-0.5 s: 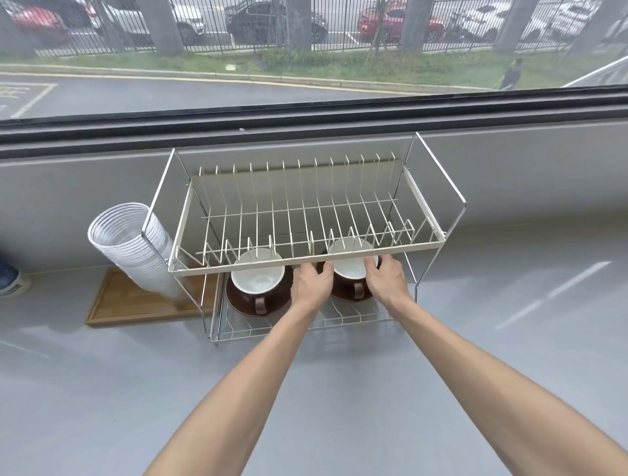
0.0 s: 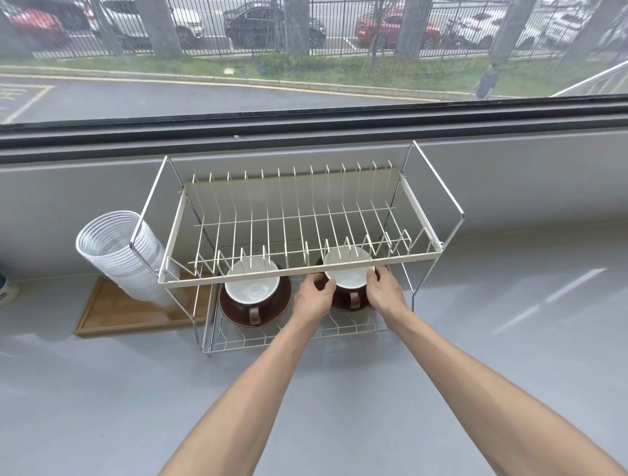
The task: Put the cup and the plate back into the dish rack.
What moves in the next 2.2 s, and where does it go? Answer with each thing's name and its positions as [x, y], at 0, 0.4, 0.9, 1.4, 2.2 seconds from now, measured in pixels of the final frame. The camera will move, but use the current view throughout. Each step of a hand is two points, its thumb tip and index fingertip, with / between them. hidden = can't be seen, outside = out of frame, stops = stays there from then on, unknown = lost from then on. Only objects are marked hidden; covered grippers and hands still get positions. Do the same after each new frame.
left hand: [332, 278]/[322, 274] [334, 283]/[322, 279] [257, 279]/[256, 280] [231, 291]/[221, 284] [244, 292]/[237, 283]
right hand: [374, 270]/[368, 270] [373, 273]/[370, 269] [320, 276]/[330, 280] [275, 274]/[286, 273] [282, 281]/[291, 274]

